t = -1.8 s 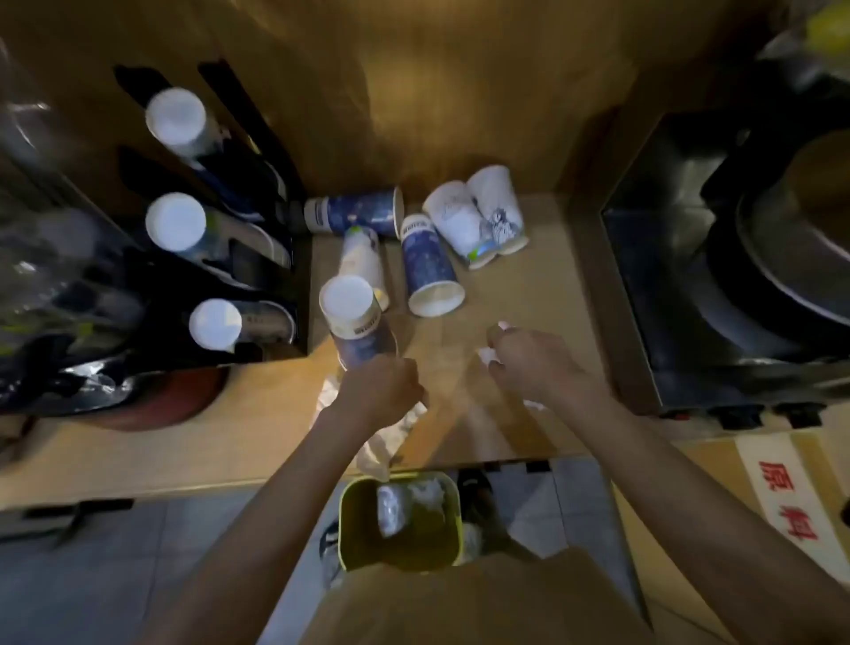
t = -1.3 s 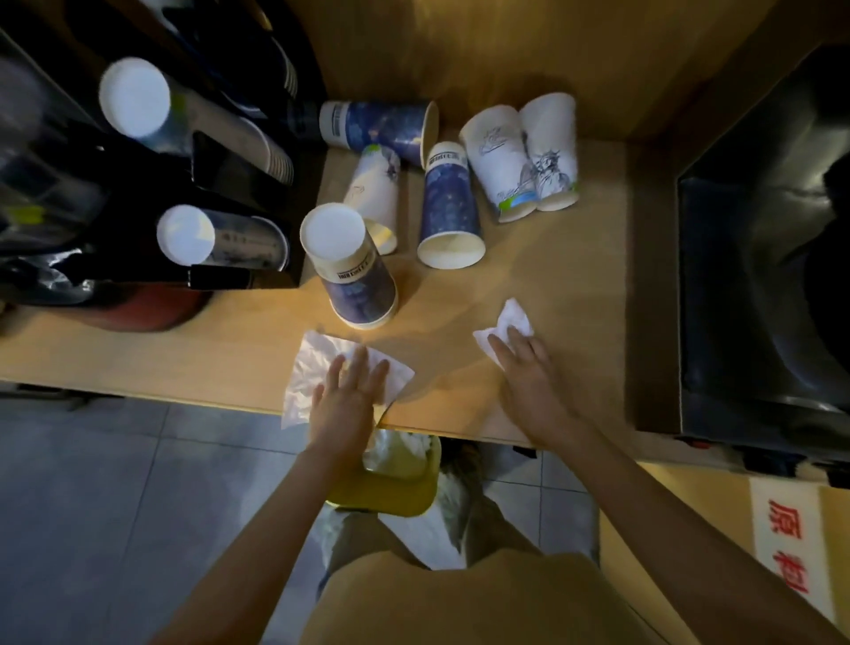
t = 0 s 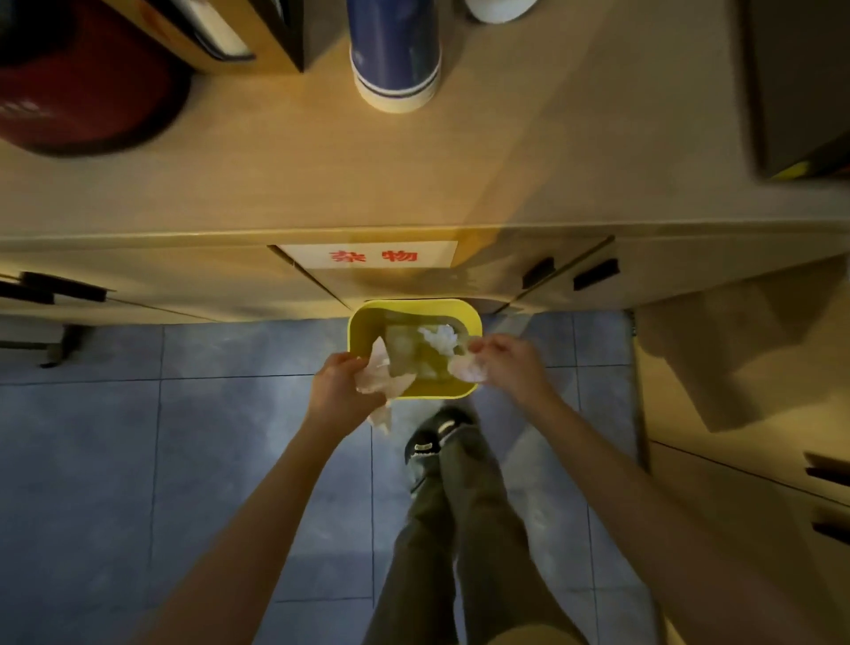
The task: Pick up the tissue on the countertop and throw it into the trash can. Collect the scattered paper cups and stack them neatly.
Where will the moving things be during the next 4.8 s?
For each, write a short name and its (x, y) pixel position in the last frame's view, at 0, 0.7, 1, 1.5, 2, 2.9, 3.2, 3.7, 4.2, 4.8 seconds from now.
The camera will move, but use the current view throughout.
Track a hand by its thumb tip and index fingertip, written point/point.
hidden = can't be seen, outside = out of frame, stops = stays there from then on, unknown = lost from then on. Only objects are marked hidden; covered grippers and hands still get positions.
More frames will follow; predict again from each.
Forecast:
large white tissue: (381, 379) (410, 345) (419, 352) (419, 352) (419, 352) hidden hidden hidden hidden hidden
small crumpled white tissue: (466, 367) (434, 363) (434, 357) (434, 357) (434, 357) hidden hidden hidden hidden hidden
white printed paper cup: outside outside outside outside outside outside outside outside outside (577, 2)
left hand: (384, 395)/(366, 364) (399, 354)/(395, 349) (404, 367)/(398, 367) (415, 307)/(415, 321) (479, 0)/outside outside outside outside outside outside
right hand: (482, 351)/(464, 349) (443, 362)/(436, 359) (444, 363)/(435, 354) (461, 300)/(465, 318) (595, 39)/(576, 32) outside outside outside outside outside

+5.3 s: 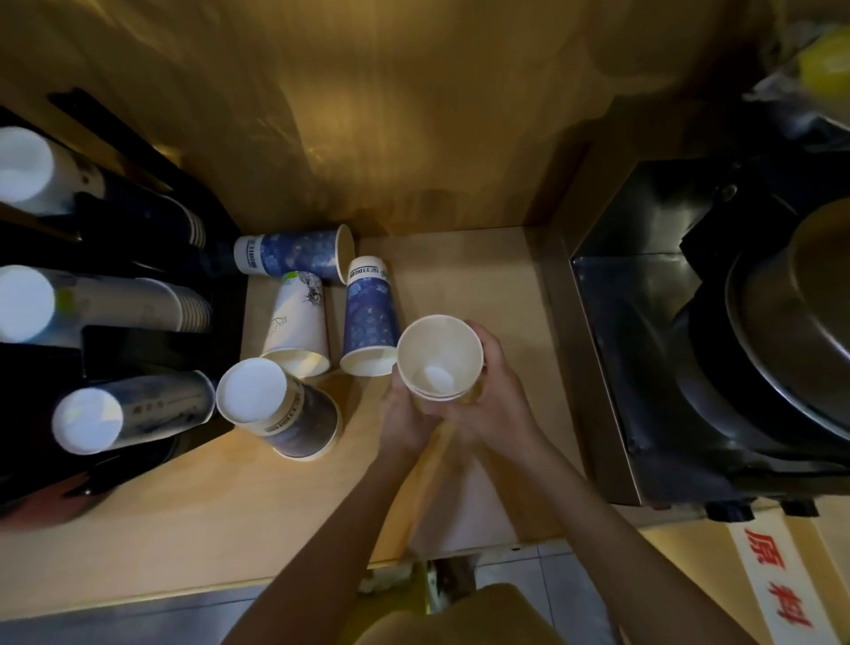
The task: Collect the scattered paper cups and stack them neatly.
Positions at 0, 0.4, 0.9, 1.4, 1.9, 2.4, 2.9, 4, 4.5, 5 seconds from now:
white printed paper cup: (437, 388) (433, 377) (395, 382) (391, 384) (392, 386) (397, 395) (410, 384) (468, 296) stops
white printed paper cup: (440, 358) (433, 353) (398, 354) (393, 354) (398, 362) (412, 378) hidden hidden hidden hidden
white printed paper cup: (297, 323) (297, 323) (284, 316) (277, 329) (306, 271) (397, 318) (415, 356) (473, 279) stops
left hand: (447, 400)/(421, 364) (393, 403)/(398, 380) (286, 349)/(285, 314) (235, 333)/(243, 317) (218, 233)/(235, 259) (342, 278)/(337, 317) (374, 344)/(368, 350) (353, 259)/(359, 249) (323, 270)/(323, 219) (326, 270)/(312, 212)
right hand: (418, 406)/(459, 322) (411, 398)/(461, 306) (381, 403)/(410, 322) (379, 403)/(406, 324) (374, 403)/(404, 326) (383, 402)/(417, 324) (397, 405)/(427, 331) (396, 307)/(384, 221) (346, 340)/(334, 334) (361, 376)/(334, 344)

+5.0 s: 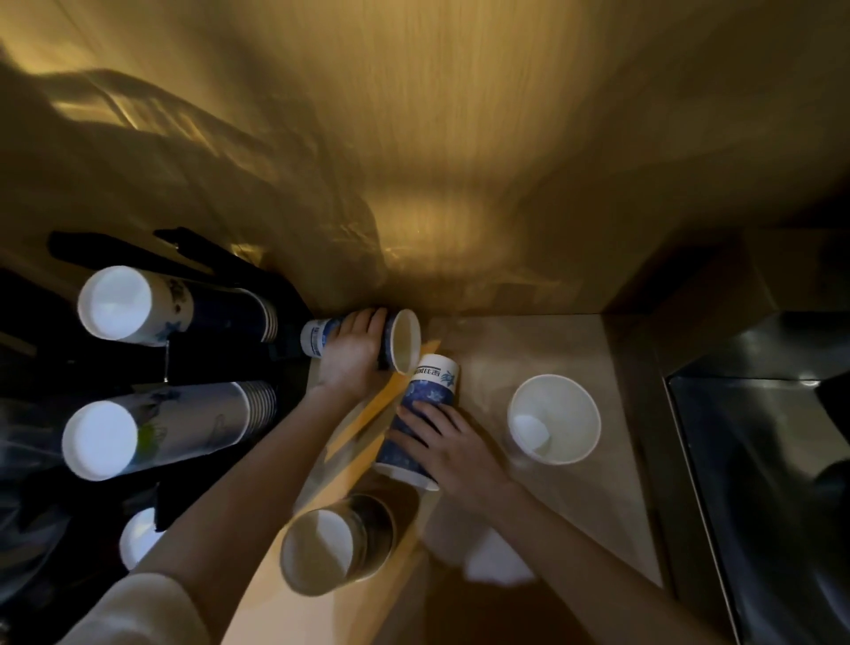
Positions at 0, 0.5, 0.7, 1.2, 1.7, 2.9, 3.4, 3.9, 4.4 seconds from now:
white printed paper cup: (549, 424) (549, 424) (549, 424) (549, 424) (549, 424) (584, 521) (590, 570) outside outside
white printed paper cup: (554, 419) (554, 419) (554, 419) (554, 419) (554, 419) (594, 498) (590, 529) (609, 535) (609, 535)
blue paper cup: (363, 339) (344, 369) (344, 379) (358, 406) (353, 429) (501, 540) (500, 561) (478, 602) (478, 602)
blue paper cup: (418, 420) (407, 447) (384, 452) (332, 349) (347, 402) (512, 533) (512, 557) (486, 590) (486, 590)
left hand: (391, 364)/(381, 303) (372, 397)/(318, 340) (372, 415)/(324, 360) (377, 440)/(337, 362) (383, 447)/(339, 370) (515, 538)/(464, 449) (510, 556)/(442, 460) (321, 628)/(317, 598) (308, 591)/(311, 542)
right hand: (419, 487)/(393, 447) (414, 488)/(392, 409) (382, 494)/(387, 395) (353, 361)/(394, 253) (353, 455)/(370, 349) (575, 534)/(581, 421) (564, 575)/(574, 426) (298, 640)/(298, 515) (321, 570)/(337, 491)

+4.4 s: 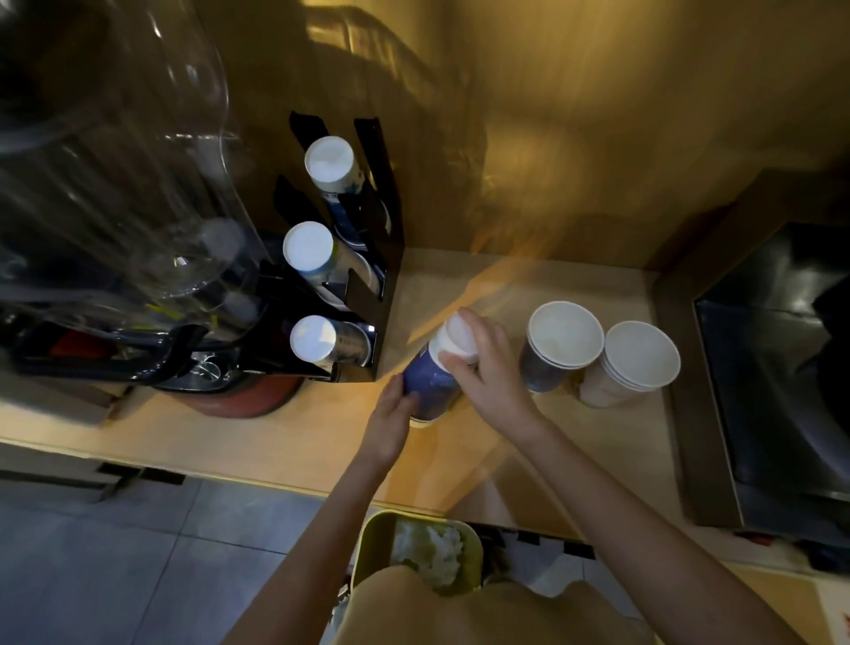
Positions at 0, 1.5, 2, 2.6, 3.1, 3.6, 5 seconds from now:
blue paper cup: (440, 367) (613, 336) (636, 290) (579, 335) (634, 336) (634, 336) hidden
blue paper cup: hidden (447, 348) (466, 335) (463, 326) (518, 309) (660, 242) (533, 331)
white printed paper cup: hidden hidden hidden hidden hidden (447, 317) (507, 309)
left hand: (418, 388)/(415, 368) (391, 321)/(404, 322) (402, 330)/(412, 324) (406, 319)/(416, 309) (439, 301)/(460, 297) (384, 319)/(399, 308) (451, 277)/(477, 299)
right hand: (445, 351)/(457, 307) (543, 375)/(543, 288) (598, 307)/(675, 257) (542, 368)/(596, 296) (486, 346)/(465, 275) (620, 278)/(752, 197) (498, 362)/(552, 250)

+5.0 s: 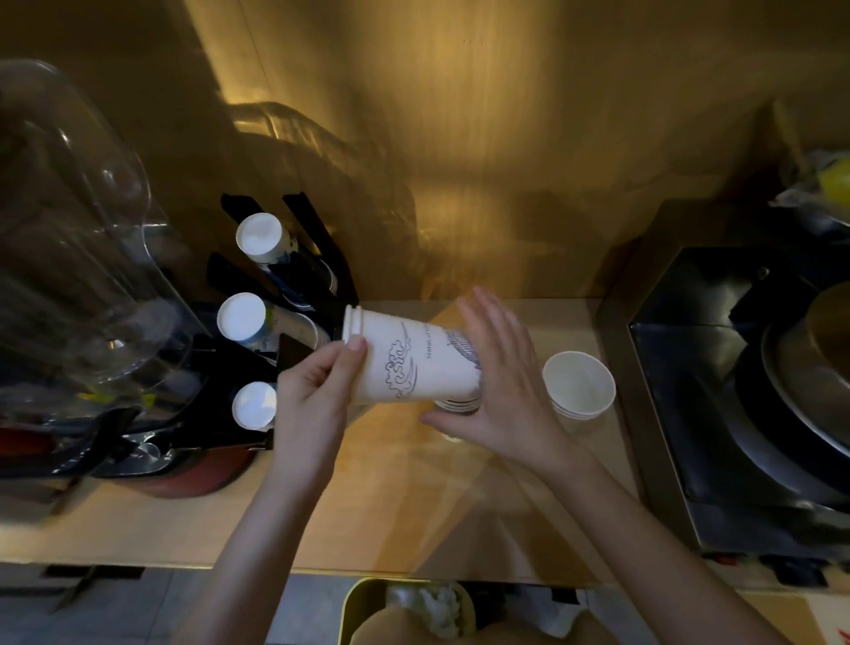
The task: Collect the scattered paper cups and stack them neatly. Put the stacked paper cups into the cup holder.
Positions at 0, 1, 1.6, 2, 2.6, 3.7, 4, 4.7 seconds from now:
white printed paper cup: (574, 404) (574, 404) (574, 404) (595, 409) (597, 404) (454, 298) (285, 295) (180, 371)
white printed paper cup: (418, 359) (593, 337) (611, 339) hidden hidden hidden hidden hidden
white printed paper cup: (349, 339) (502, 279) (623, 284) (608, 351) (590, 379) (407, 341) hidden hidden
left hand: (356, 336)/(382, 354) (467, 240)/(446, 243) (663, 313)/(631, 241) (635, 384)/(609, 319) (610, 414)/(576, 340) (441, 407)/(379, 271) (157, 374)/(203, 356) (144, 396)/(97, 326)
right hand: (421, 410)/(458, 298) (568, 391)/(614, 318) (566, 369)/(609, 317) (561, 406)/(603, 366) (560, 417)/(596, 365) (472, 303)/(413, 318) (238, 356)/(284, 314) (193, 440)/(209, 355)

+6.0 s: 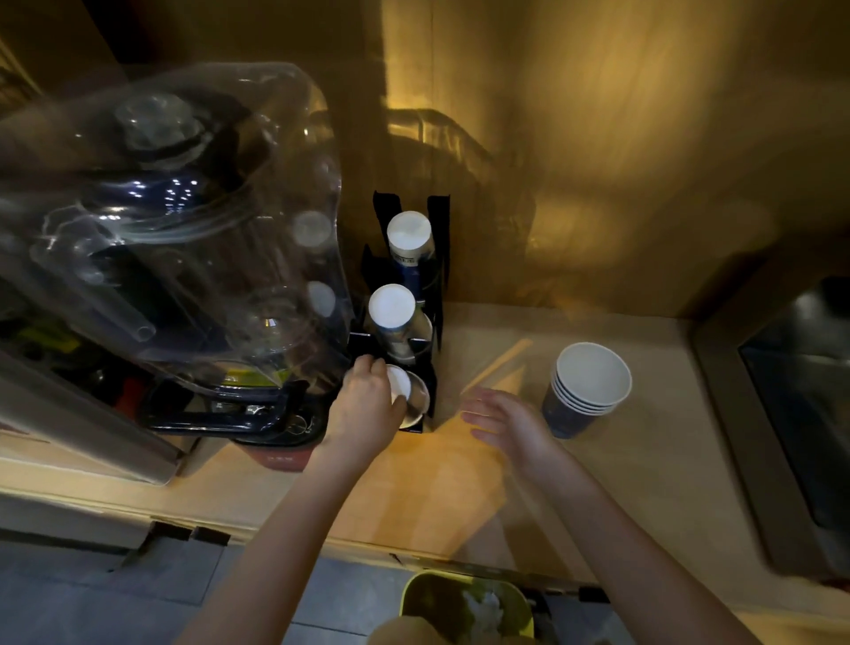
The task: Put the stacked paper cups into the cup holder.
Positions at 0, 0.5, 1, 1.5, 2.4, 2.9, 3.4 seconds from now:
blue paper cup: (571, 411) (581, 417) (591, 396) (581, 290) (419, 156) (407, 212) (411, 227)
blue paper cup: (592, 375) (599, 374) (601, 369) (547, 324) hidden hidden hidden
left hand: (400, 394)/(382, 357) (607, 387)/(592, 326) (618, 408)/(601, 325) (601, 344)/(542, 280) (449, 121)/(398, 66) (428, 203)/(391, 156) (423, 232)/(387, 186)
right hand: (484, 397)/(467, 393) (597, 430)/(555, 433) (601, 388)/(569, 396) (578, 296)/(534, 307) (402, 231)/(421, 168) (409, 255)/(409, 216) (435, 221)/(425, 239)

